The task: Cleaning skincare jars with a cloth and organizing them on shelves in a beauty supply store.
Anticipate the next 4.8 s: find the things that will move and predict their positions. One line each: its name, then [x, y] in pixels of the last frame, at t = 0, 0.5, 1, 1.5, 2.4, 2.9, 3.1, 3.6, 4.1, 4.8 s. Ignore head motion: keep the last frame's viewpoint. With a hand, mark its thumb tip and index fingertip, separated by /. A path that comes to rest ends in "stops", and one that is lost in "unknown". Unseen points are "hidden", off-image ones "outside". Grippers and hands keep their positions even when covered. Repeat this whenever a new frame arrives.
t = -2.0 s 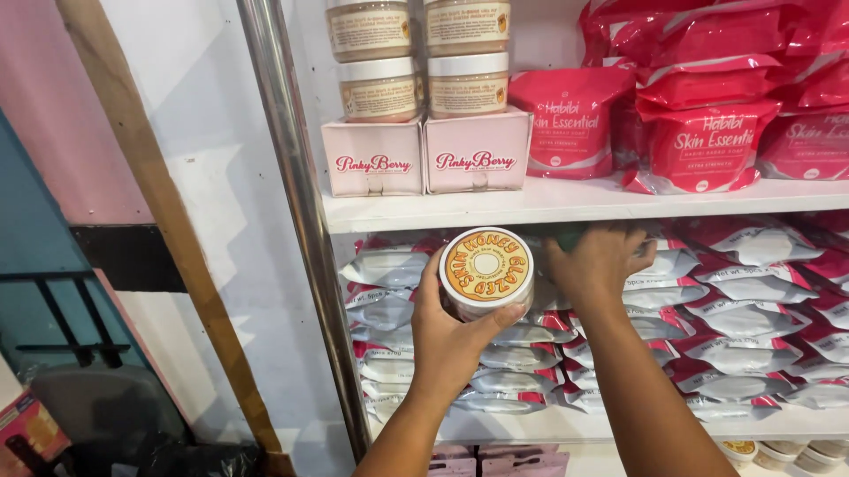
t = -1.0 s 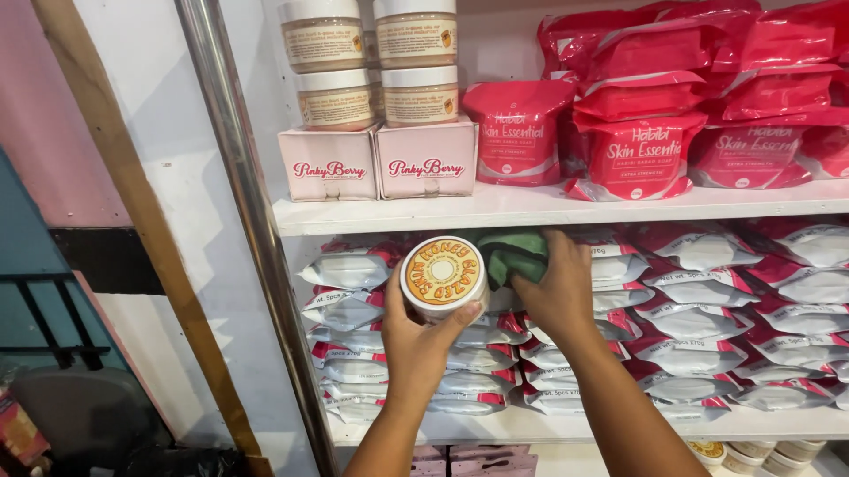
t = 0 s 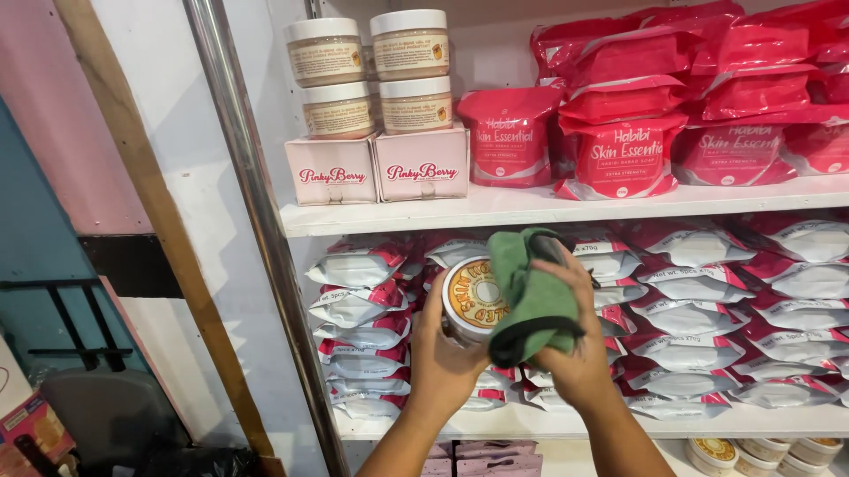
skincare jar with orange-labelled white lid: [475, 302] [500, 342] [459, 283] [475, 285] [494, 353] [494, 329] [461, 290] [477, 301] [461, 300] [472, 304]
green cloth with black trim: [531, 297] [530, 284] [532, 334] [546, 316] [473, 295] [545, 278] [538, 304] [549, 291] [522, 333] [545, 334]
left hand: [510, 341]/[451, 269] [519, 397]/[471, 292] [476, 306]/[444, 267] [500, 311]/[443, 269] [529, 377]/[502, 321] [489, 382]/[471, 285] [483, 335]/[435, 262] [473, 321]/[451, 281] [468, 318]/[435, 284] [497, 348]/[431, 277]
right hand: [523, 340]/[537, 265] [544, 299]/[526, 259] [523, 362]/[529, 327] [529, 332]/[535, 306] [471, 325]/[488, 270] [552, 284]/[517, 271] [540, 318]/[530, 273] [551, 296]/[525, 273] [509, 331]/[504, 305] [533, 327]/[516, 312]

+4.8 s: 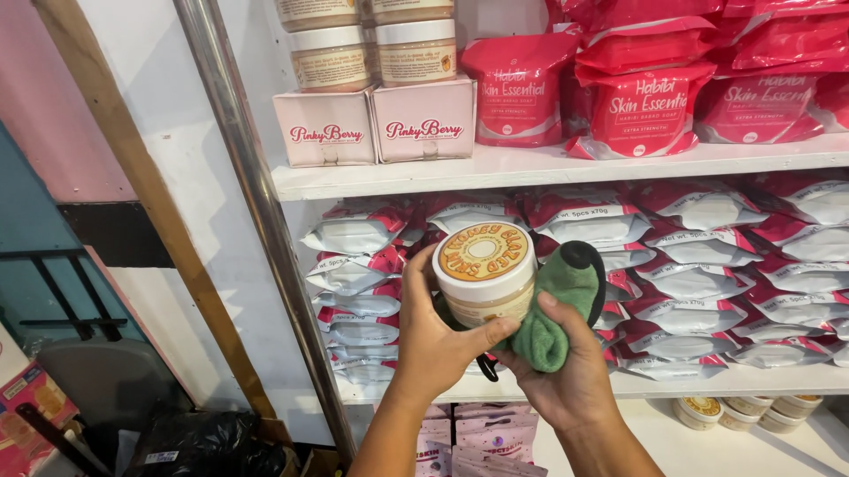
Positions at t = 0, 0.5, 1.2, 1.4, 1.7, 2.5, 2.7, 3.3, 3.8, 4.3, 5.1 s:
skincare jar with orange-labelled white lid: [484, 274] [478, 272] [508, 310] [500, 296] [468, 273] [456, 261] [452, 262] [432, 274] [437, 264] [398, 236] [360, 220]
green cloth with black trim: [560, 305] [557, 302] [535, 239] [553, 225] [518, 219] [498, 205] [490, 211] [502, 216] stops
left hand: [512, 320]/[438, 245] [508, 320]/[454, 237] [518, 370]/[485, 260] [514, 354]/[468, 248] [494, 316]/[447, 240] [481, 300]/[444, 239] [478, 298]/[439, 241] [456, 309]/[411, 247] [461, 305]/[418, 241] [409, 274]/[370, 204] [343, 238]/[306, 188]
right hand: [548, 297]/[527, 281] [539, 304]/[536, 274] [535, 255]/[546, 201] [554, 237]/[597, 201] [509, 241]/[556, 205] [490, 210]/[521, 191] [482, 232]/[530, 193] [531, 211]/[547, 201] [530, 227]/[545, 204] [463, 240]/[458, 212] [391, 269]/[410, 200]

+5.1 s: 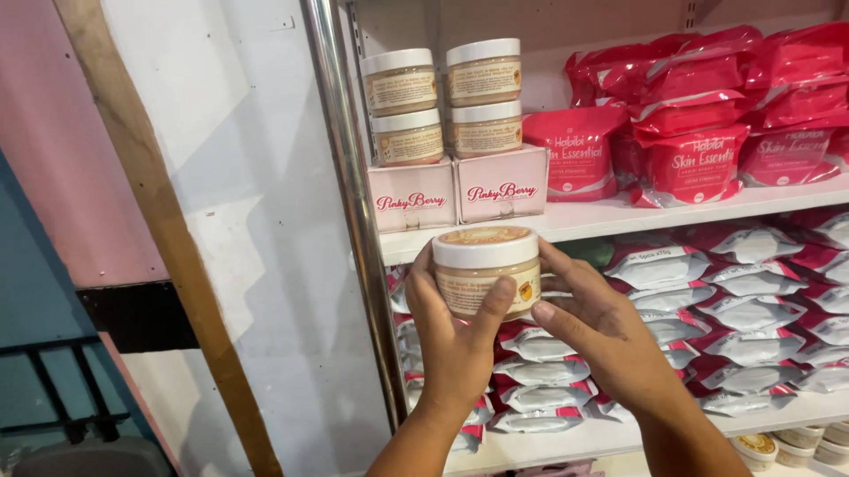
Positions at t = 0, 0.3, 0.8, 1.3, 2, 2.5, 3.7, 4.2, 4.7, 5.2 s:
skincare jar with orange-labelled white lid: [486, 269] [544, 184] [590, 30] [535, 31] [508, 54] [503, 52] [529, 44] [529, 44] hidden hidden
left hand: [505, 284]/[437, 242] [552, 200]/[468, 164] [568, 21]/outside [515, 30]/[485, 41] [473, 63]/[473, 69] [476, 55]/[475, 64] [499, 34]/[482, 21] [506, 71]/[491, 23] [519, 188]/[500, 139] [513, 296]/[489, 253]
right hand: [538, 312]/[533, 246] [549, 248]/[561, 155] [545, 46]/[571, 2] [509, 47]/[515, 24] [481, 65]/[502, 48] [483, 80]/[497, 58] [516, 55]/[525, 34] [540, 87]/[564, 34] [551, 193]/[567, 143] [543, 307]/[556, 258]

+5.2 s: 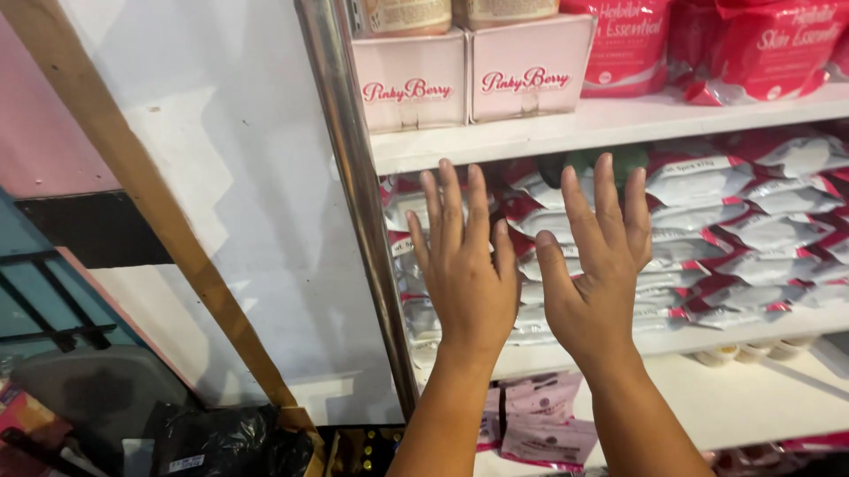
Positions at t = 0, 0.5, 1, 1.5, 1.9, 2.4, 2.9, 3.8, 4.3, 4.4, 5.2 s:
skincare jar with orange-labelled white lid: [716, 355] [716, 355] [716, 355] [716, 355] [716, 355] [716, 355] [716, 355] [716, 355] [716, 355] [716, 355] [753, 345]
left hand: [502, 224]/[475, 168] [484, 278]/[460, 225] [587, 291]/[569, 232] [807, 312]/[791, 252] [848, 318]/[837, 260] [807, 317]/[795, 271] [797, 354]/[804, 322] [736, 358]/[732, 317] [709, 351]/[714, 310] [702, 353]/[708, 310] [758, 352]/[728, 326]
right hand: [539, 239]/[564, 176] [541, 304]/[562, 245] [625, 318]/[647, 257] [838, 336]/outside outside [835, 323]/outside [824, 350]/[848, 317] [742, 360]/[760, 324] [714, 354]/[728, 320] [710, 354]/[722, 319] [740, 359]/[779, 342]

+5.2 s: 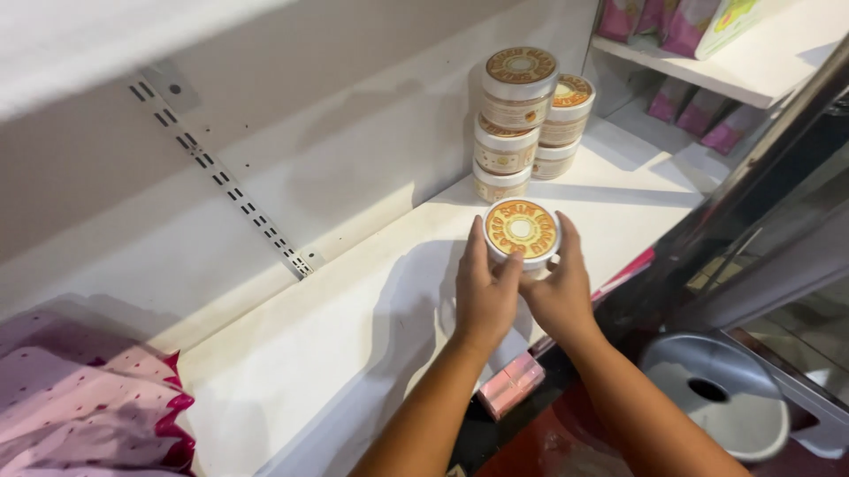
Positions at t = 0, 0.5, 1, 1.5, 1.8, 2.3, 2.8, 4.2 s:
skincare jar with orange-labelled white lid: [520, 237] [642, 235] [606, 172] hidden hidden hidden hidden hidden
left hand: [520, 253]/[480, 217] [640, 279]/[556, 190] unknown
right hand: [507, 269]/[560, 213] [605, 291]/[732, 176] unknown

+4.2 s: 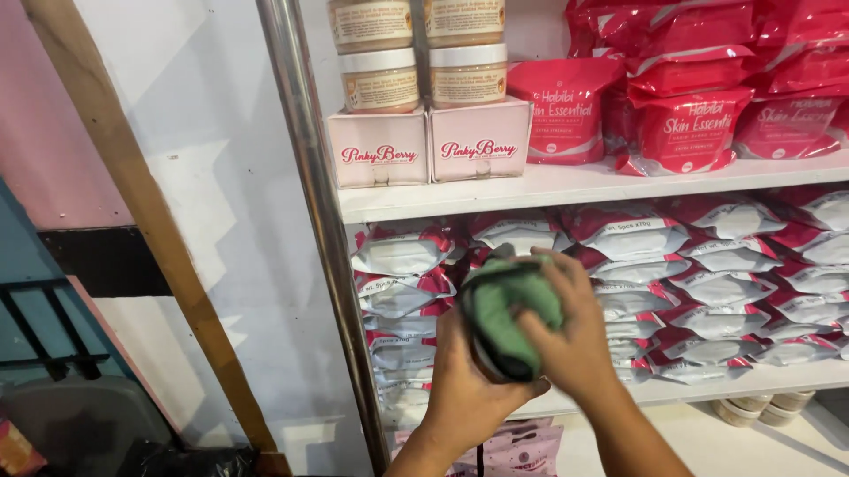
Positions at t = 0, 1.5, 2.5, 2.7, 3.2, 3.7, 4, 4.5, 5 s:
green cloth with black trim: [511, 315] [550, 346] [603, 351] [570, 366] [550, 345] [563, 347] [518, 366] [533, 366] [549, 371]
skincare jar with orange-labelled white lid: [486, 355] [487, 327] [523, 331] [504, 329] [521, 383] [493, 331] [468, 323] [478, 327] [488, 360]
left hand: [548, 384]/[489, 291] [499, 352]/[470, 303] [532, 387]/[481, 298] [528, 370]/[473, 304] [559, 429]/[504, 328] [520, 367]/[463, 313] [463, 339]/[446, 326] [444, 328]/[484, 307] [547, 398]/[491, 316]
right hand: [517, 311]/[523, 267] [530, 367]/[556, 296] [606, 346]/[596, 315] [556, 366]/[575, 321] [541, 321]/[531, 307] [573, 348]/[564, 321] [486, 421]/[524, 356] [495, 415]/[537, 355] [559, 392]/[539, 319]

